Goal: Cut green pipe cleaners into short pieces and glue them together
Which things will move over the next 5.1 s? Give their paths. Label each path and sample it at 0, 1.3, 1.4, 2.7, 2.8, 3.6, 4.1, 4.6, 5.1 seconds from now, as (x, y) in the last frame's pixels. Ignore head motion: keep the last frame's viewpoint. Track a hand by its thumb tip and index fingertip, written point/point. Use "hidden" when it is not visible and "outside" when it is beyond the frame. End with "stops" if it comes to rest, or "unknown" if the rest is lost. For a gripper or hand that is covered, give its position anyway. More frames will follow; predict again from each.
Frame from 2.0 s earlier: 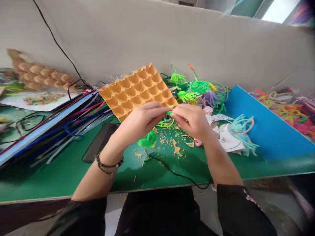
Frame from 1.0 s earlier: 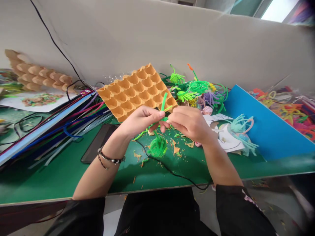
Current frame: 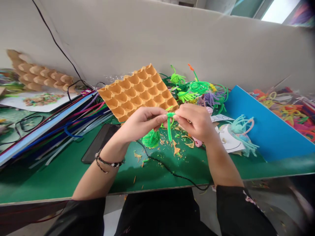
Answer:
green pipe cleaner swan figure: (151, 138) (156, 136) (157, 140) (162, 147) (156, 139) (155, 145) (154, 136) (157, 127) (140, 149)
left hand: (171, 116)/(168, 127) (172, 114)/(165, 126) (172, 112)/(164, 125) (174, 123)/(174, 124) (173, 125)/(174, 122) (172, 124)/(168, 119) (170, 109)/(169, 122) (176, 118)/(166, 125) (165, 127)/(156, 135)
right hand: (174, 117)/(176, 123) (171, 120)/(173, 126) (172, 121)/(172, 125) (176, 115)/(176, 124) (176, 115)/(178, 124) (173, 117)/(182, 127) (173, 119)/(175, 125) (168, 124)/(172, 125) (163, 134)/(167, 135)

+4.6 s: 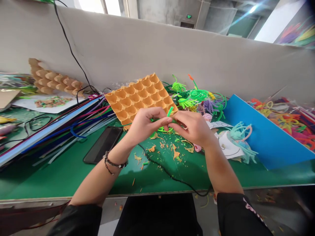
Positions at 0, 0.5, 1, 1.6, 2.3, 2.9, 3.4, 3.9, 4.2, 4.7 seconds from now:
green pipe cleaner swan figure: (158, 128) (142, 147) (146, 169) (139, 177) (150, 189) (153, 181) (133, 201) (148, 176) (145, 156) (151, 177)
left hand: (176, 119)/(166, 126) (166, 127)/(157, 135) (166, 135)/(165, 124) (165, 149)/(167, 147) (170, 154)/(168, 165) (167, 164)/(167, 161) (152, 190)/(149, 186) (162, 150)/(158, 162) (157, 153)/(159, 147) (163, 154)/(162, 163)
right hand: (169, 125)/(172, 127) (164, 134)/(167, 136) (169, 143)/(170, 145) (169, 151)/(172, 151) (173, 156)/(175, 157) (170, 156)/(172, 157) (158, 170)/(158, 166) (164, 155)/(164, 154) (158, 152)/(161, 151) (169, 151)/(166, 151)

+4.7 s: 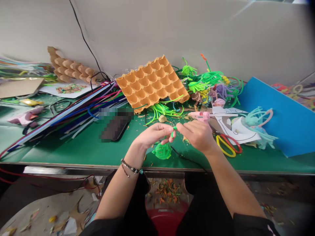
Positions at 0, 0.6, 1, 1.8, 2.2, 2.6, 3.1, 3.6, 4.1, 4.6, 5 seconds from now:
green pipe cleaner swan figure: (162, 151) (162, 150) (164, 145) (170, 152) (150, 151) (153, 152) (160, 147) (155, 148) (159, 147) (156, 146) (160, 147)
left hand: (175, 129)/(173, 139) (178, 129)/(176, 140) (178, 127)/(176, 121) (178, 134)/(179, 139) (174, 143)/(170, 147) (166, 144)/(173, 145) (172, 133)/(173, 141) (172, 136)/(166, 143) (174, 128)/(171, 140) (173, 129)/(169, 139) (173, 133)/(173, 132)
right hand: (180, 128)/(176, 129) (180, 130)/(178, 131) (180, 129)/(180, 132) (181, 129)/(180, 133) (175, 134)/(175, 135) (175, 134)/(174, 135) (175, 130)/(173, 131) (173, 134)/(169, 133) (175, 134)/(171, 133) (173, 135)/(170, 135) (175, 131)/(173, 130)

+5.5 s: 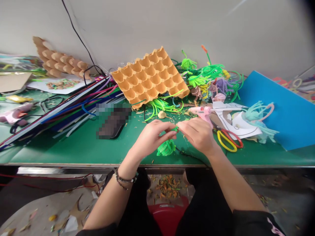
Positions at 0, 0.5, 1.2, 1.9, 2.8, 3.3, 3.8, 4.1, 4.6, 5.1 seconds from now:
green pipe cleaner swan figure: (166, 147) (170, 153) (169, 151) (162, 149) (158, 137) (159, 135) (160, 130) (160, 127) (164, 129) (161, 129)
left hand: (177, 133)/(177, 134) (179, 128)/(173, 138) (176, 127)/(170, 135) (173, 131)/(170, 138) (163, 128)/(165, 132) (167, 134)/(167, 136) (164, 134)/(167, 125) (167, 134)/(167, 116) (172, 132)/(171, 120) (169, 126)/(171, 126)
right hand: (180, 127)/(176, 125) (179, 129)/(177, 127) (178, 129)/(175, 128) (176, 130)/(173, 129) (186, 114)/(184, 112) (179, 116)/(177, 116) (181, 109)/(180, 101) (164, 124)/(162, 118) (172, 124)/(166, 123) (168, 125)/(163, 126)

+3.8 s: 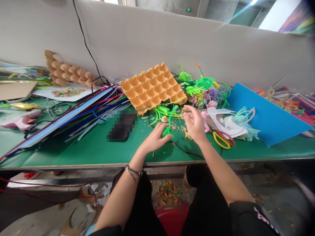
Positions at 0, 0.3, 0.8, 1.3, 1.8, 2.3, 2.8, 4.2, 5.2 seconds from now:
green pipe cleaner swan figure: (166, 132) (167, 129) (171, 130) (169, 129) (168, 129) (160, 125) (157, 124) (158, 123) (173, 136)
left hand: (170, 135)/(172, 127) (173, 134)/(172, 119) (177, 132)/(176, 123) (175, 127)/(176, 127) (171, 125)/(173, 125) (162, 120)/(164, 121) (158, 120)/(162, 120) (158, 120)/(161, 119) (178, 142)/(181, 133)
right hand: (184, 113)/(183, 107) (171, 126)/(169, 121) (178, 125)/(173, 125) (176, 125)/(171, 127) (176, 128)/(171, 131) (169, 138)/(169, 139) (169, 138)/(169, 142) (179, 129)/(173, 137) (195, 116)/(192, 120)

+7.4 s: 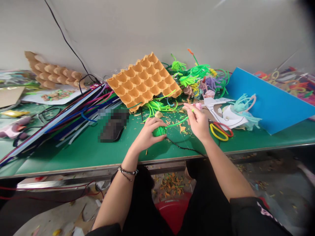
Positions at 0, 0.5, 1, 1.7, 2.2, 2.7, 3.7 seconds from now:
green pipe cleaner swan figure: (159, 131) (159, 132) (163, 132) (166, 132) (168, 132) (168, 133) (143, 128)
left hand: (166, 134)/(168, 127) (166, 134)/(167, 127) (169, 135)/(167, 126) (173, 133)/(170, 125) (171, 131)/(170, 125) (173, 133)/(172, 127) (144, 133)/(142, 125)
right hand: (188, 110)/(183, 104) (188, 110)/(183, 105) (183, 112)/(181, 113) (170, 124)/(169, 123) (171, 122)/(171, 124) (179, 114)/(182, 125) (173, 127)/(173, 130)

